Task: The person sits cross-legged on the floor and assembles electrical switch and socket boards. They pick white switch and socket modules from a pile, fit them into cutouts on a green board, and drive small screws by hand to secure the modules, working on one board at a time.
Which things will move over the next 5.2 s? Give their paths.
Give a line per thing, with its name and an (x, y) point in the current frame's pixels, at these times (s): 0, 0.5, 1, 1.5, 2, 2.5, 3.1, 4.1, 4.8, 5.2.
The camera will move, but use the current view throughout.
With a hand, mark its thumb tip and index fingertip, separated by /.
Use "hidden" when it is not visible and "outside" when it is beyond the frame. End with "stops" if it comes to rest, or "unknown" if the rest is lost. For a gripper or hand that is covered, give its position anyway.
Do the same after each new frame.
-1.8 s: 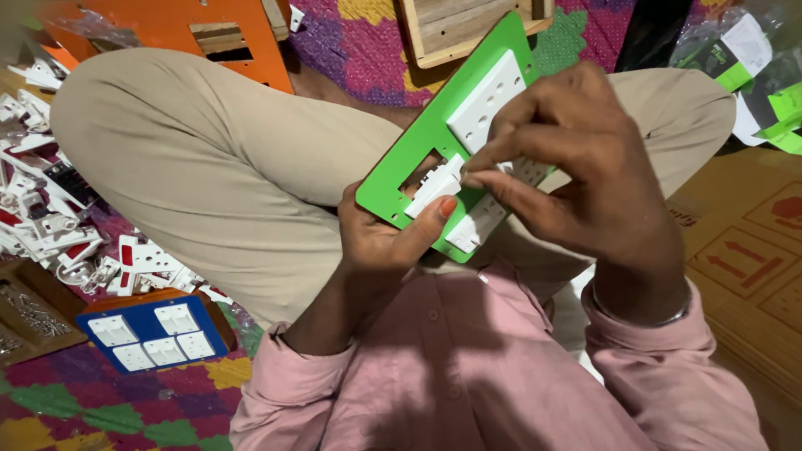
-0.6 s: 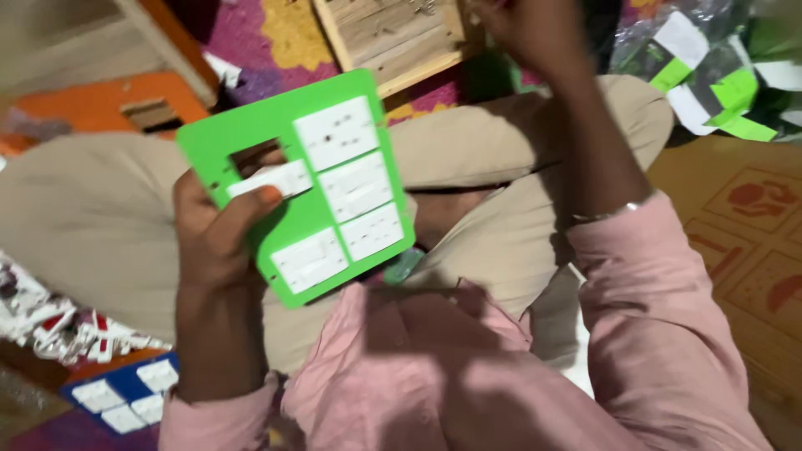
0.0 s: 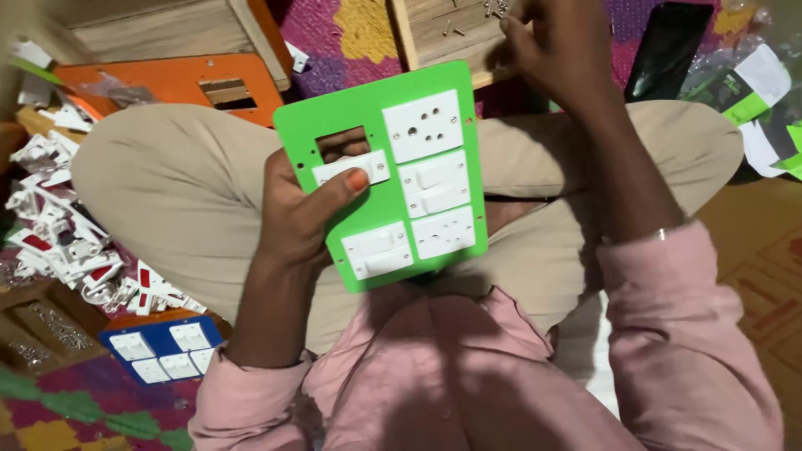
green switch board: (386, 175) (422, 153) (373, 301) (376, 311) (375, 309) (382, 312) (401, 297) (406, 299) (418, 276) (408, 219)
left hand: (363, 178)/(368, 131) (415, 147)/(376, 93) (340, 267)/(402, 164) (356, 285)/(403, 167) (347, 280)/(398, 163) (352, 278)/(404, 168) (373, 263)/(419, 150) (383, 267)/(424, 155) (396, 244)/(417, 142) (429, 225)/(434, 123)
right hand: (510, 22)/(516, 21) (536, 158)/(530, 160) (429, 274)/(442, 266) (403, 289)/(413, 269) (397, 277)/(397, 264) (401, 275)/(413, 262) (432, 262)/(414, 210) (411, 251)/(423, 176) (423, 233)/(426, 149) (495, 200)/(488, 175)

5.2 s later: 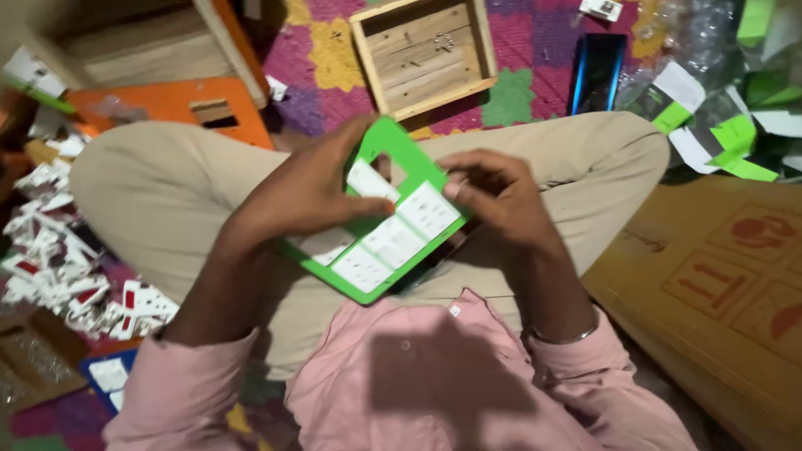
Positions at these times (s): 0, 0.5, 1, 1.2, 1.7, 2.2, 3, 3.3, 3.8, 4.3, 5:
green switch board: (373, 213) (374, 209) (372, 183) (377, 188) (378, 197) (368, 207) (378, 198) (383, 197) (377, 190) (375, 198) (382, 194)
white switch module: (600, 8) (600, 8) outside (586, 65) (513, 171) (413, 172) (410, 166) (408, 172) (404, 164) stops
left hand: (390, 212)/(389, 123) (364, 212)/(378, 156) (343, 158)/(355, 143) (350, 162)/(362, 149) (353, 159)/(376, 153) (366, 162)/(386, 157) (388, 164)/(390, 143) (391, 163)/(389, 150) (381, 157)/(387, 144) (390, 162)/(385, 150) (390, 157)/(383, 150)
right hand: (452, 194)/(445, 173) (496, 122)/(488, 113) outside (617, 67)/(594, 37) (516, 185)/(511, 159) (416, 182)/(409, 147) (408, 163)/(418, 118) (434, 48)/(438, 39) (425, 46)/(429, 35) (409, 165)/(409, 153) (405, 161)/(421, 140)

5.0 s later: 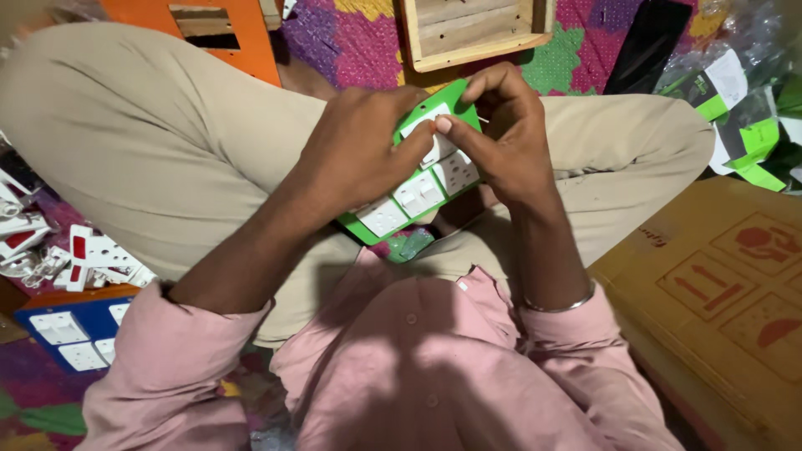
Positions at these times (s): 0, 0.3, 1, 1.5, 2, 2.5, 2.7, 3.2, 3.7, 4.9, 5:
green switch board: (414, 163) (412, 158) (412, 155) (408, 157) (410, 154) (407, 153) (406, 154) (404, 154) (400, 156) (482, 77) (504, 93)
white switch module: (444, 130) (442, 124) (436, 116) (432, 119) (435, 114) (435, 111) (435, 112) (436, 114) (435, 108) (592, 78) (617, 74)
small metal screw: hidden hidden hidden outside outside (451, 136) (447, 134) hidden hidden hidden hidden
left hand: (434, 123)/(421, 110) (429, 112)/(422, 92) (420, 106)/(417, 89) (416, 109)/(412, 101) (415, 102)/(413, 94) (417, 100)/(415, 91) (420, 99)/(417, 96) (420, 106)/(418, 89) (423, 107)/(418, 84) (542, 107)/(580, 47) (565, 120)/(619, 64)
right hand: (446, 128)/(470, 106) (472, 1)/outside outside outside outside (453, 149)/(464, 142) (450, 141)/(462, 135) (449, 144)/(479, 117) (449, 140)/(450, 115) (545, 82)/(538, 69) (565, 88)/(553, 79)

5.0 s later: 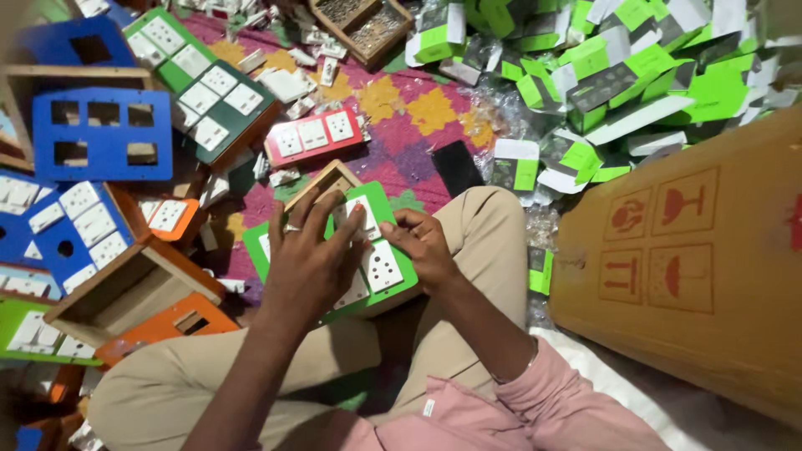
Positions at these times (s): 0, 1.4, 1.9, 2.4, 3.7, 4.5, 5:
green switch board: (332, 257) (352, 279) (296, 283) (222, 294) (254, 297) (265, 301) (274, 296)
white switch module: (365, 214) (302, 255) (264, 247) (235, 242) (271, 245) (283, 247) (292, 244)
left hand: (363, 249)/(357, 212) (365, 329)/(335, 264) (230, 309)/(277, 229) (209, 294)/(268, 248) (227, 295)/(285, 255) (227, 301)/(279, 260) (228, 306)/(278, 267)
right hand: (385, 228)/(379, 228) (384, 197)/(376, 204) (296, 173)/(290, 199) (300, 161)/(309, 162) (268, 249)/(274, 244) (269, 253)/(257, 246) (282, 254)/(263, 247)

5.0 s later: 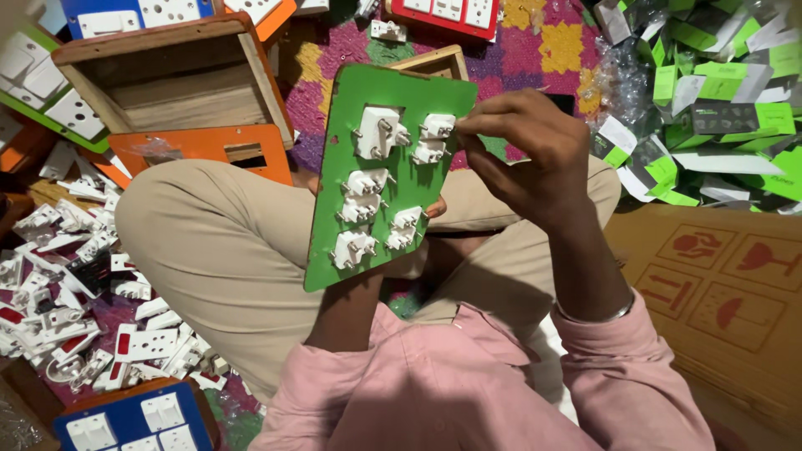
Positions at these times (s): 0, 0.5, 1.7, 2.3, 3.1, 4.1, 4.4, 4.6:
green switch board: (386, 173) (384, 170) (388, 164) (387, 164) (380, 160) (378, 166) (375, 167) (369, 166)
white switch module: (437, 127) (436, 127) (440, 128) (441, 127) (433, 128) (431, 139) (427, 139) (422, 137)
left hand: (332, 160)/(402, 144) (336, 157)/(402, 136) (355, 163)/(413, 150) (355, 167)/(411, 156) (362, 167)/(411, 156) (367, 171)/(411, 162) stops
right hand: (464, 139)/(465, 122) (470, 139)/(471, 122) (473, 137)/(486, 126) (467, 140)/(472, 130) (453, 137)/(473, 116) (461, 162)/(480, 123) (456, 165)/(477, 129) (454, 168)/(472, 130)

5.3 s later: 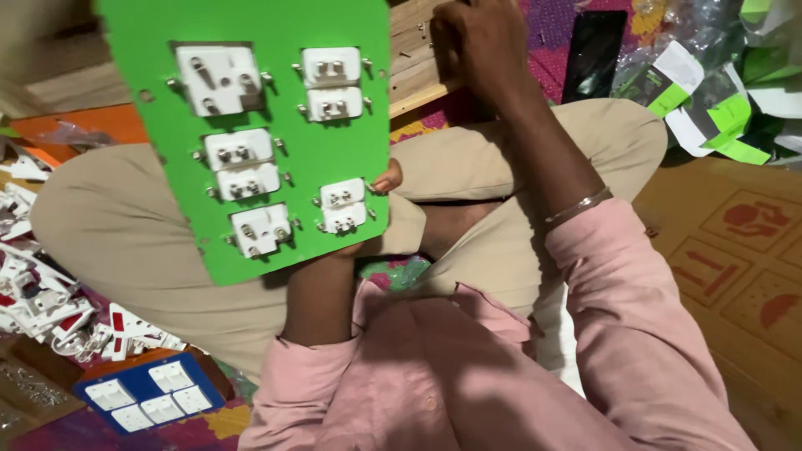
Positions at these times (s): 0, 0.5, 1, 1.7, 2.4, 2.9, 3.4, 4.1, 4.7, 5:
green switch board: (261, 132) (324, 132) (359, 149) (366, 158) (366, 148) (372, 149) (371, 151) (383, 153) stops
white switch module: (331, 68) (380, 72) (418, 86) (427, 91) hidden hidden hidden hidden hidden hidden
left hand: (307, 149)/(365, 140) (314, 139)/(376, 125) (290, 141)/(349, 110) (294, 155)/(355, 125) (286, 152)/(347, 115) (291, 157)/(352, 120) (292, 157)/(356, 121) (301, 158)/(368, 123) (303, 161)/(372, 123) (307, 163)/(377, 127)
right hand: (450, 34)/(441, 15) outside (404, 112)/(406, 71) (405, 115)/(407, 79) (409, 115)/(410, 94) (407, 110)/(423, 92) (407, 117)/(421, 97) (415, 110)/(435, 102) (426, 117)/(427, 112) (431, 117)/(432, 98)

